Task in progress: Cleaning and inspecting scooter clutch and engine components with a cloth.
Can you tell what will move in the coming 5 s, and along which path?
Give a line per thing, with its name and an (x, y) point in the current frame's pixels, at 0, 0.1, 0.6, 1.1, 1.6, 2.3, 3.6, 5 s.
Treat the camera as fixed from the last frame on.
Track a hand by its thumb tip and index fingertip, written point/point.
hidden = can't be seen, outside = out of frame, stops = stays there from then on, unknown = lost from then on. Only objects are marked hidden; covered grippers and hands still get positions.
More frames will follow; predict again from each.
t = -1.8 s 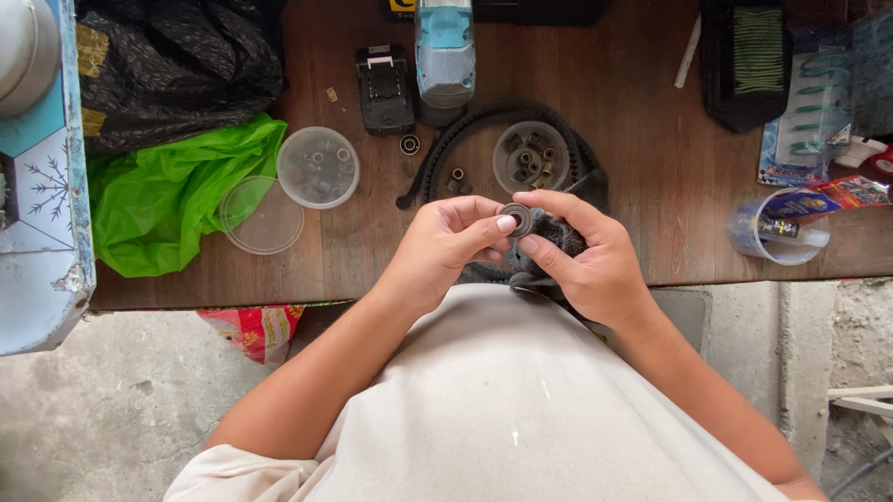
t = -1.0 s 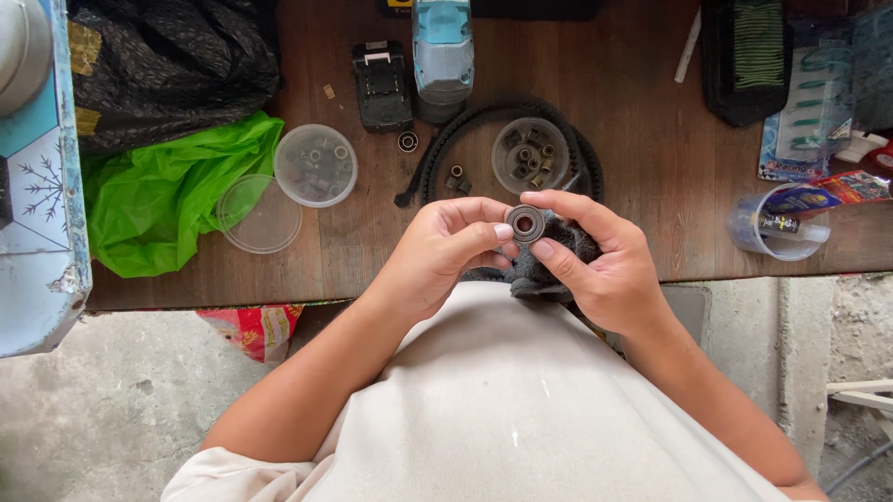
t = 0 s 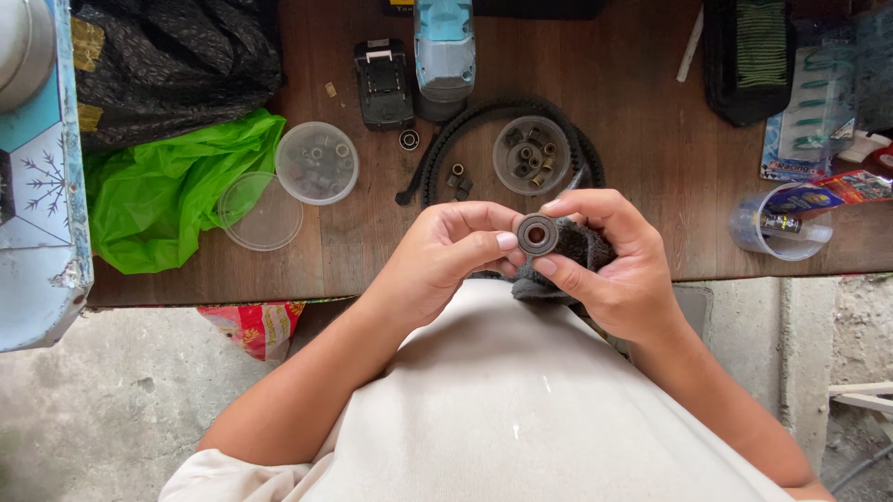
round metal ball bearing: (537, 234) (544, 245) (559, 270) (558, 274) (556, 277) (558, 277) (564, 285) (552, 292)
gray cleaning cloth: (567, 257) (573, 259) (577, 263) (577, 266) (576, 267) (581, 269) (577, 267) (570, 265)
left hand: (508, 237)/(529, 234) (513, 244)/(535, 244) (524, 264)/(547, 272) (522, 266)/(546, 275) (522, 267)/(545, 275) (536, 296)/(553, 279) (548, 318)/(558, 292) (544, 312)/(538, 301)
right hand: (540, 265)/(555, 215) (542, 276)/(568, 224) (547, 306)/(590, 248) (546, 309)/(591, 255) (545, 312)/(589, 255) (577, 299)/(569, 243) (596, 298)/(593, 247) (575, 305)/(580, 269)

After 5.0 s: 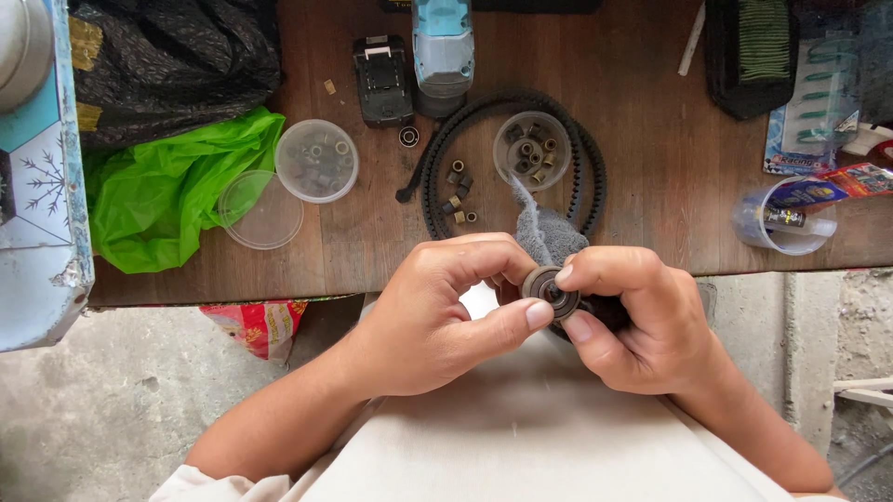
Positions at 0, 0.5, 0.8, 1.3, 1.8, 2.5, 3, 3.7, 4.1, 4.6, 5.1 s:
round metal ball bearing: (551, 293) (554, 289) (554, 294) (555, 296) (555, 295) (582, 255) (588, 262) (548, 236) (513, 224) (526, 232) (527, 242)
gray cleaning cloth: (569, 265) (569, 268) (569, 270) (570, 271) (573, 275) (552, 274) (558, 276) (580, 263) (580, 248) (576, 261) (565, 262)
right hand: (575, 305)/(579, 269) (577, 309)/(593, 252) (576, 316)/(591, 251) (574, 318)/(583, 255) (561, 324)/(568, 255) (577, 286)/(598, 222) (584, 291)/(607, 230) (546, 262)/(564, 211) (597, 240)/(623, 193) (540, 266)/(553, 204) (530, 269)/(528, 210)

